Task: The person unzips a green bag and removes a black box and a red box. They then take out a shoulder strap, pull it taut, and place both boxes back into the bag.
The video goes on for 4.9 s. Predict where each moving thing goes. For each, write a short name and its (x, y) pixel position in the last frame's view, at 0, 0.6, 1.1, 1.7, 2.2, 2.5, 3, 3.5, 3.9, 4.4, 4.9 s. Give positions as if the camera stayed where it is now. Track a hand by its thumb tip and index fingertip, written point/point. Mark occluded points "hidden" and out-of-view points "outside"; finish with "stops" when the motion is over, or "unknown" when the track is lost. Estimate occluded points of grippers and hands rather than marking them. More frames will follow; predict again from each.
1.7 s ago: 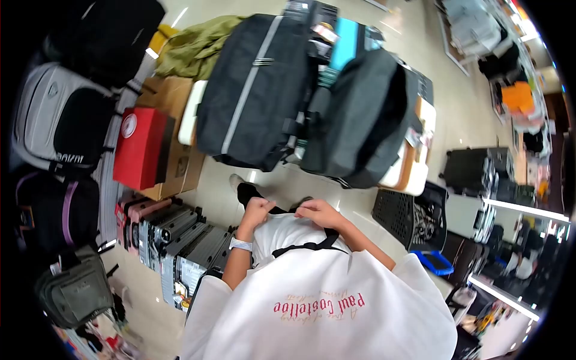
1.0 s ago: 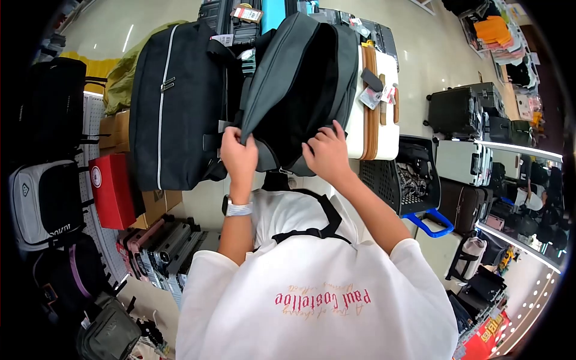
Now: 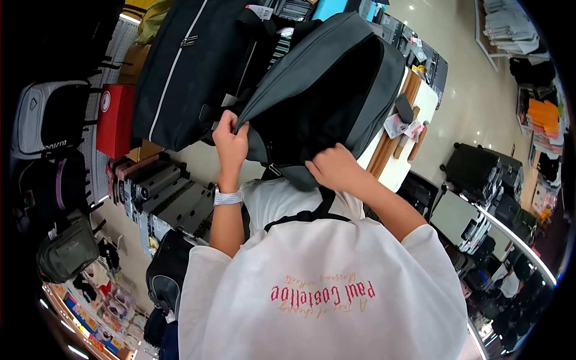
gray-green duffel bag: (320, 101) (332, 85) (330, 87) (317, 84) stops
black shoulder strap: hidden hidden (301, 133) (336, 170) (306, 201) (251, 220) (266, 227) (260, 230) (251, 251) (268, 268) (262, 285)
left hand: (246, 121)/(235, 128) (255, 122)/(244, 128) (254, 124)/(240, 123) (333, 208)/(321, 187) (297, 236)/(297, 228) (213, 258)/(212, 255) (190, 258)/(194, 259) (197, 265)/(206, 268) (198, 273)/(209, 275) (194, 288)/(205, 291) (218, 283)/(228, 282)
right hand: (310, 166)/(322, 167) (258, 139)/(264, 135) (298, 131)/(298, 127) (337, 185)/(321, 184) (318, 213)/(301, 210) (361, 220)/(344, 234) (411, 151)/(412, 172) (342, 222)/(322, 213) (314, 224)/(310, 208) (360, 202)/(357, 188) (280, 266)/(263, 264)

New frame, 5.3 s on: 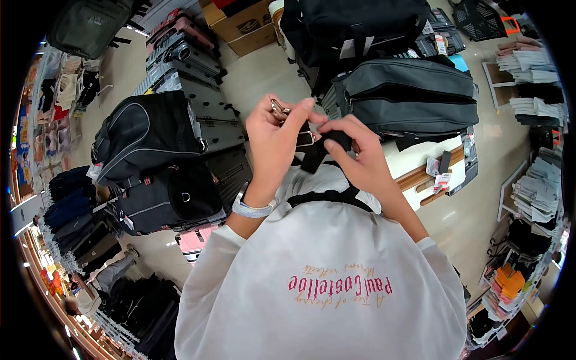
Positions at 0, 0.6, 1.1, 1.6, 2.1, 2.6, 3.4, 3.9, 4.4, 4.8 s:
black shoulder strap: (320, 150) (288, 153) (269, 143) (272, 149) (251, 139) (246, 134) (284, 139) (352, 153) (366, 172) (367, 159)
left hand: (305, 100)/(290, 118) (182, 98)/(196, 95) (225, 100)/(248, 138) (224, 107)/(246, 149) (139, 113)/(158, 143) (90, 123)/(101, 142) (126, 108)/(133, 126) (322, 113)/(344, 119) (379, 145)/(388, 139) (371, 141)/(374, 137)
right hand: (329, 145)/(324, 135) (324, 143)/(317, 140) (284, 165)/(288, 107) (274, 164)/(282, 126) (299, 159)/(302, 134) (324, 155)/(326, 135) (391, 162)/(396, 155) (389, 162)/(382, 146) (366, 163)/(360, 157) (373, 145)/(365, 146)

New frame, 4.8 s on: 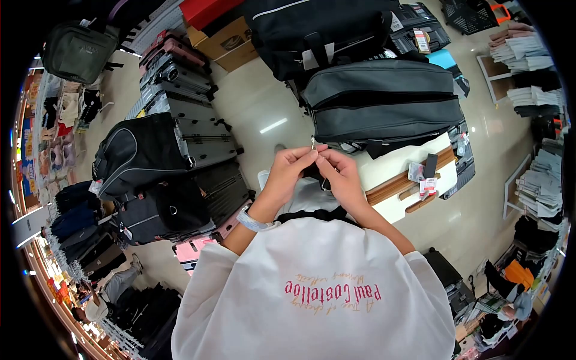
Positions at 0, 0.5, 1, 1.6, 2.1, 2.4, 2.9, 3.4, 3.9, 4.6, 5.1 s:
black shoulder strap: (314, 173) (295, 149) (288, 123) (287, 122) (294, 123) (295, 123) (292, 121) (294, 122) (303, 124) (307, 125) (407, 133)
left hand: (315, 154)/(324, 150) (291, 112)/(300, 121) (304, 108)/(301, 117) (297, 105)/(303, 104) (298, 106)/(305, 108) (307, 112)/(312, 109) (305, 110)/(308, 114) (304, 107)/(308, 112) (305, 105)/(308, 112) (314, 102)/(320, 92) (285, 119)/(295, 120)
right hand: (319, 159)/(312, 160) (302, 127)/(295, 134) (292, 119)/(300, 117) (301, 118)/(303, 108) (297, 121)/(302, 116) (298, 126)/(302, 125) (300, 124)/(305, 124) (308, 114)/(311, 114) (313, 123)/(318, 115) (320, 138)/(323, 138) (485, 138)/(474, 137)

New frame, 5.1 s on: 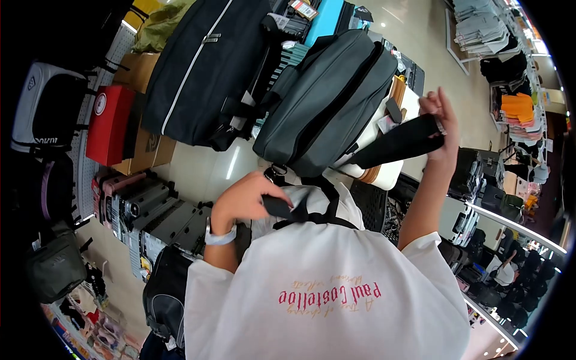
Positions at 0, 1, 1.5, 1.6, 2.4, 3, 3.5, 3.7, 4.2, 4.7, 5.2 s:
gray-green duffel bag: (328, 103) (328, 103) (328, 103) (328, 103) (328, 103) (313, 107) (320, 120) (320, 120) (308, 125) (319, 126) (321, 122)
black shoulder strap: (383, 149) (365, 125) (370, 91) (371, 108) (387, 82) (407, 113) (403, 92) (405, 80) (389, 94) (393, 86) (397, 89)
left hand: (281, 212)/(287, 204) (238, 148)/(236, 139) (213, 85)/(236, 98) (205, 86)/(223, 96) (358, 144)/(345, 155) (391, 34)/(381, 35) (386, 69)/(387, 66) (385, 69)/(386, 68) (360, 63)/(355, 61) (361, 61)/(358, 59) (369, 59)/(366, 56)
right hand: (442, 91)/(432, 98) (428, 129)/(420, 120) (436, 124)/(429, 124) (436, 123)/(429, 121) (458, 101)/(454, 92) (419, 81)/(414, 87) (400, 60)/(397, 67) (395, 40)/(390, 47) (374, 53)/(371, 62) (377, 53)/(375, 60) (371, 55)/(369, 61)

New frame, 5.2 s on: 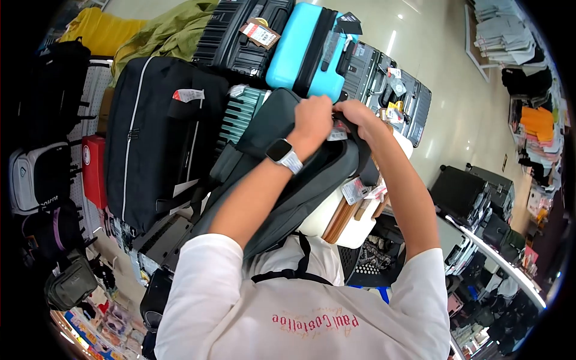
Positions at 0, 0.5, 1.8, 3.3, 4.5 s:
gray-green duffel bag: (284, 175) (289, 176) (254, 262) (216, 296) (226, 282)
black shoulder strap: (364, 157) (364, 161) (207, 359) (214, 328) (230, 318)
left hand: (327, 117)/(323, 112) (327, 114)/(325, 111) (196, 358)/(194, 355) (226, 327)/(224, 322) (203, 320)/(208, 324)
right hand: (333, 108)/(331, 114) (336, 112)/(336, 120) outside (197, 330)/(201, 329) (248, 314)/(250, 309)

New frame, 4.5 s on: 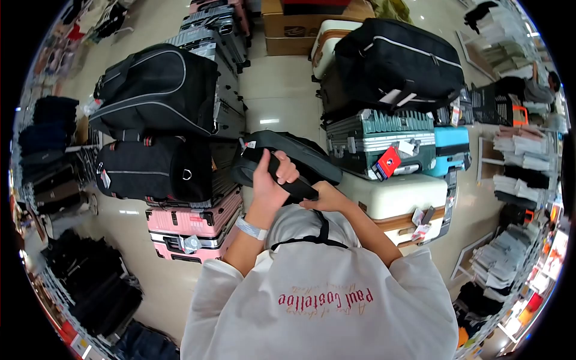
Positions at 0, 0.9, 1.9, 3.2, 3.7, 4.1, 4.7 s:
gray-green duffel bag: (290, 158) (300, 156) (303, 150) (321, 130) (430, 150) (447, 154) (442, 147)
black shoulder strap: (295, 186) (293, 185) (290, 180) (447, 155) (534, 154) (512, 163) (463, 168)
left hand: (267, 148)/(281, 157) (273, 144)/(282, 165) (269, 144)/(286, 148) (285, 155)/(338, 162) (362, 173)/(370, 156) (424, 192)/(428, 175) (413, 185)/(418, 169)
right hand: (304, 205)/(307, 204) (302, 186)/(306, 200) (306, 198)/(313, 210) (508, 125)/(498, 148) unknown

